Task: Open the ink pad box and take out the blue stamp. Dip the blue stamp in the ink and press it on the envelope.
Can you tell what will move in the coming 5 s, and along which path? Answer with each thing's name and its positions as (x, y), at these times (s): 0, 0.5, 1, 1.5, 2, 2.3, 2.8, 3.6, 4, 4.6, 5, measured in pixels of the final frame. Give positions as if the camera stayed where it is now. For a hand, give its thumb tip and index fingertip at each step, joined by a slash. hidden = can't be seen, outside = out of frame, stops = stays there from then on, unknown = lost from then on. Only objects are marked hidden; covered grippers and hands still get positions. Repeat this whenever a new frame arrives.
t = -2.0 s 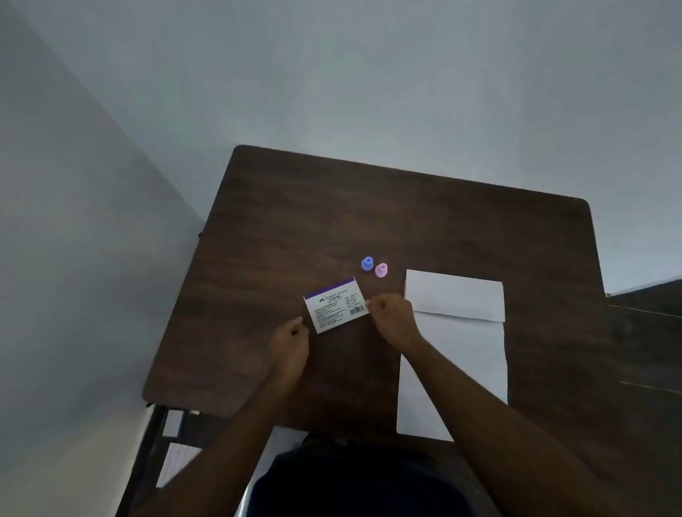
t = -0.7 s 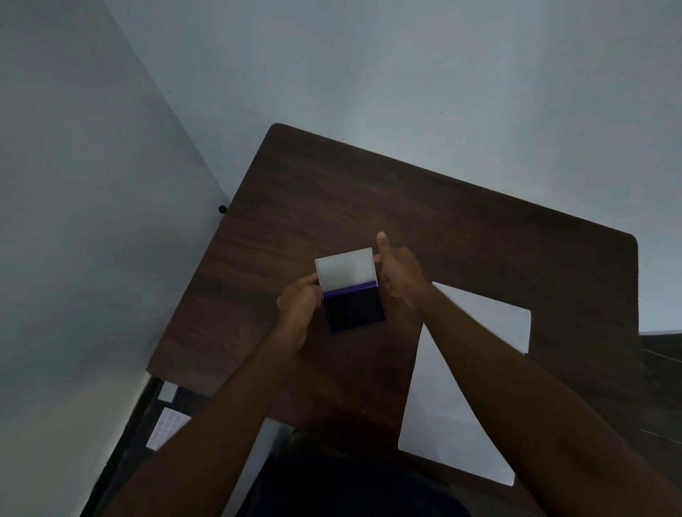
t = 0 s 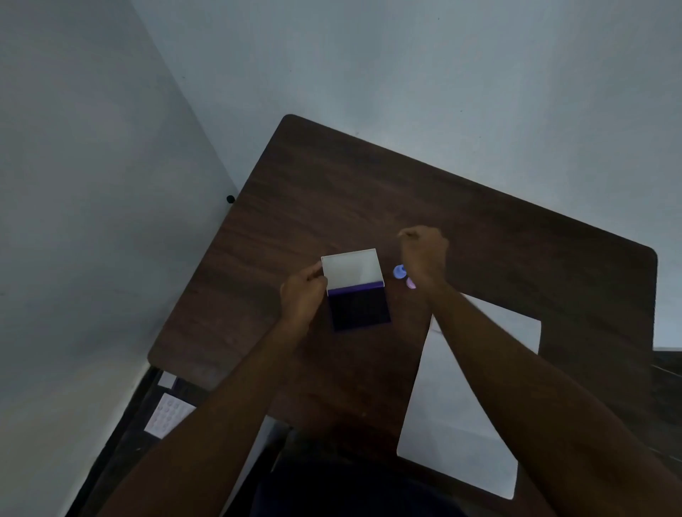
blue stamp: (400, 272) (400, 268) (387, 267) (381, 280) (381, 281) (377, 279) (378, 274) (366, 299) (356, 306) stops
blue stamp cap: hidden hidden (380, 267) (374, 279) (373, 279) (343, 279) (310, 298) (303, 299) stops
left hand: (325, 282)/(327, 263) (331, 285)/(336, 267) (358, 274)/(359, 261) (379, 288)/(374, 273) (376, 290)/(373, 276) (346, 291)/(343, 272) (311, 305)/(305, 290) (348, 330)/(330, 291) stops
right hand: (407, 235)/(400, 251) (395, 269)/(405, 266) (390, 271)/(387, 262) (384, 288)/(380, 276) (382, 288)/(377, 275) (385, 285)/(377, 274) (384, 281)/(371, 266) (360, 297)/(371, 301) (349, 306)/(358, 305) (347, 309)/(359, 298) (347, 309)/(358, 298)

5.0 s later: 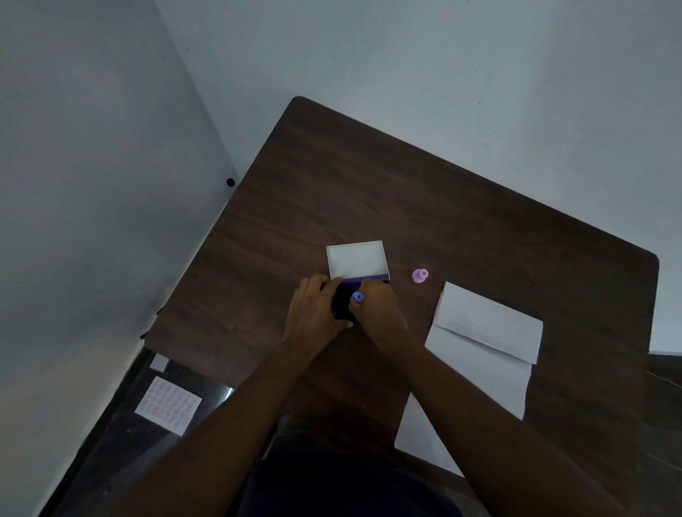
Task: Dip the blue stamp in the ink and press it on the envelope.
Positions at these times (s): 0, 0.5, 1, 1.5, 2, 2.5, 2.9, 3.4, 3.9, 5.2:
blue stamp: (358, 297) (357, 297) (444, 311) (473, 303) (461, 292) (458, 288) (483, 278) (519, 277) (517, 281) (460, 292)
left hand: (353, 323)/(338, 278) (355, 326)/(341, 281) (396, 322)/(398, 305) (434, 316)/(426, 299) (437, 315)/(424, 300) (436, 312)/(423, 301) (438, 313)/(425, 302) (430, 314)/(424, 306) (432, 316)/(424, 309) (448, 314)/(432, 300)
right hand: (351, 300)/(362, 290) (350, 306)/(364, 294) (437, 309)/(441, 307) (468, 301)/(474, 297) (458, 292)/(463, 288) (452, 288)/(458, 283) (491, 284)/(486, 273) (518, 283)/(502, 265) (519, 286)/(508, 270) (454, 294)/(460, 289)

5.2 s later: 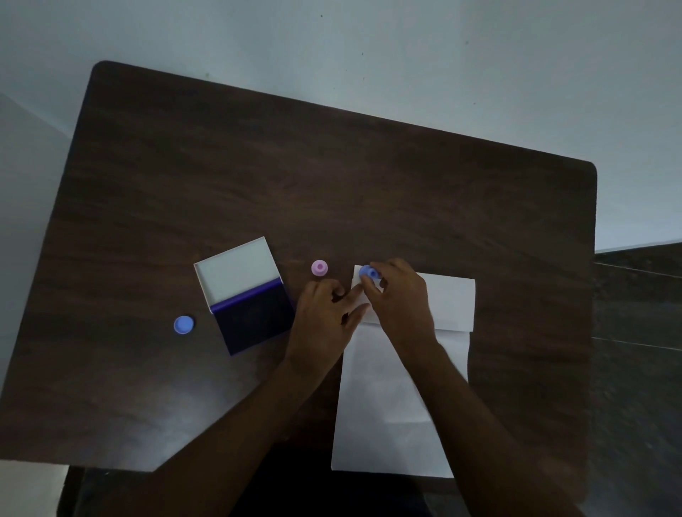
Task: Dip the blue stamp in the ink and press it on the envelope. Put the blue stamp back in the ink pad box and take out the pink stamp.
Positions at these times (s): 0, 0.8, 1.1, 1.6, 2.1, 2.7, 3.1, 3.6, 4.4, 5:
blue stamp: (369, 274) (363, 272) (362, 270) (361, 270) (355, 269) (355, 270) (356, 271) (356, 270) (353, 303) (239, 343)
left hand: (358, 306)/(342, 289) (353, 303)/(337, 288) (352, 304)/(337, 290) (350, 303)/(334, 287) (349, 303)/(335, 291) (349, 300)/(337, 289) (351, 299)/(339, 291) (348, 301)/(339, 289) (309, 342)/(295, 322) (180, 343)/(162, 325)
right hand: (360, 280)/(369, 269) (351, 280)/(366, 268) (353, 278)/(364, 270) (350, 275)/(364, 264) (345, 279)/(358, 270) (347, 279)/(361, 267) (348, 279)/(363, 266) (347, 280)/(361, 265) (350, 303)/(355, 291) (249, 349)/(241, 333)

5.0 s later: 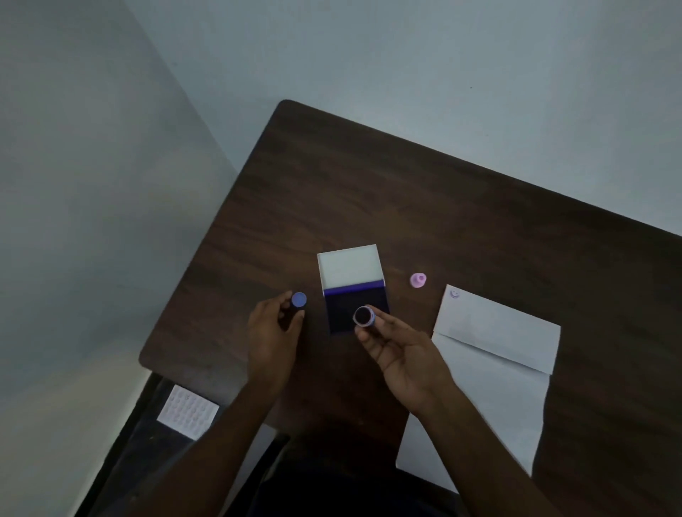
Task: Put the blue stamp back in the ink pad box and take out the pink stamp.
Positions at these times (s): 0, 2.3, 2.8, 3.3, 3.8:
blue stamp: (364, 317) (315, 319) (330, 307) (390, 273) (403, 273)
blue stamp cap: (298, 300) (308, 317) (324, 306) (382, 274) hidden
left hand: (301, 312)/(291, 294) (305, 329)/(302, 313) (329, 318)/(320, 297) (364, 291)/(357, 263) (380, 283)/(383, 268)
right hand: (374, 321)/(365, 310) (310, 325)/(317, 316) (336, 311)/(331, 304) (390, 273)/(398, 269) (394, 277)/(402, 282)

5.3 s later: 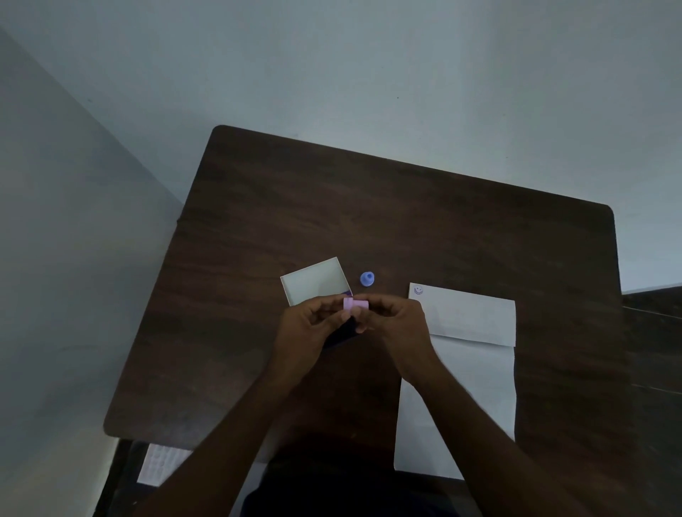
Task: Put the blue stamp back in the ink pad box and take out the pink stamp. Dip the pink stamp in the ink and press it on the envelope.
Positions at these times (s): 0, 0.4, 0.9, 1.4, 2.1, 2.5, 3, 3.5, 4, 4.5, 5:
pink stamp: (357, 304) (351, 307) (333, 320) (342, 318) (321, 321) (337, 317) (344, 315) (343, 319) (338, 315) (333, 326) (328, 328)
pink stamp cap: (346, 304) (334, 306) (264, 342) (258, 345) hidden hidden hidden hidden hidden hidden hidden
left hand: (345, 311)/(344, 297) (337, 318)/(334, 305) (268, 347)/(266, 335) (260, 354)/(254, 336) (326, 337)/(315, 305) (332, 343)/(306, 309) (341, 341)/(303, 310) (352, 328)/(313, 299) (339, 352)/(308, 311) (330, 351)/(297, 309) (326, 354)/(304, 312)
right hand: (354, 309)/(356, 299) (347, 312)/(348, 302) (340, 327)/(329, 314) (343, 326)/(327, 310) (328, 330)/(314, 311) (340, 324)/(321, 303) (344, 313)/(321, 293) (336, 321)/(308, 309) (342, 318)/(316, 308) (329, 346)/(327, 325) (323, 347)/(324, 321)

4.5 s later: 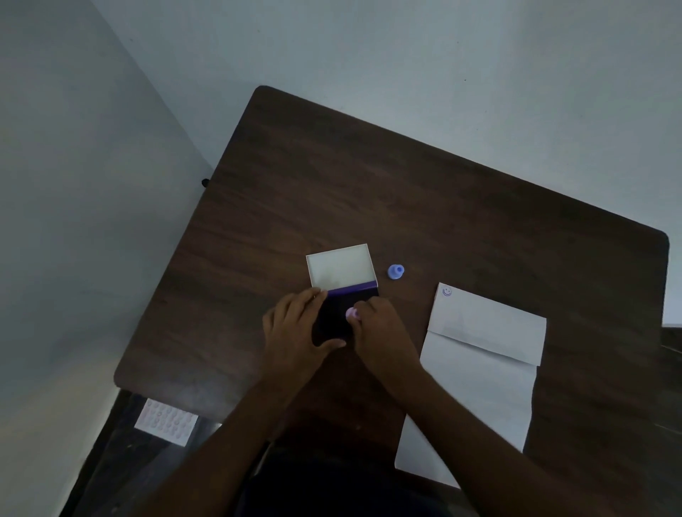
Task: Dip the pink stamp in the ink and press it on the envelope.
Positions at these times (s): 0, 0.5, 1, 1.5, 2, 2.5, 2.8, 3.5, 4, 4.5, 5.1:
pink stamp: (353, 314) (347, 316) (347, 314) (346, 314) (346, 315) (381, 320) (452, 345) (505, 349) (493, 313) (468, 299) (461, 300)
left hand: (349, 341)/(320, 292) (343, 343)/(326, 296) (339, 341)/(326, 295) (341, 341)/(327, 294) (342, 341)/(328, 295) (365, 340)/(353, 292) (464, 381)/(441, 317) (503, 369)/(489, 326) (471, 328)/(461, 295) (441, 309)/(432, 283) (441, 304)/(435, 283)
right hand: (347, 335)/(347, 313) (341, 335)/(344, 308) (340, 334)/(343, 312) (342, 336)/(344, 313) (343, 334)/(344, 313) (378, 319)/(374, 315) (463, 353)/(432, 330) (517, 351)/(484, 329) (492, 308)/(487, 312) (467, 293)/(469, 304) (457, 297)/(463, 303)

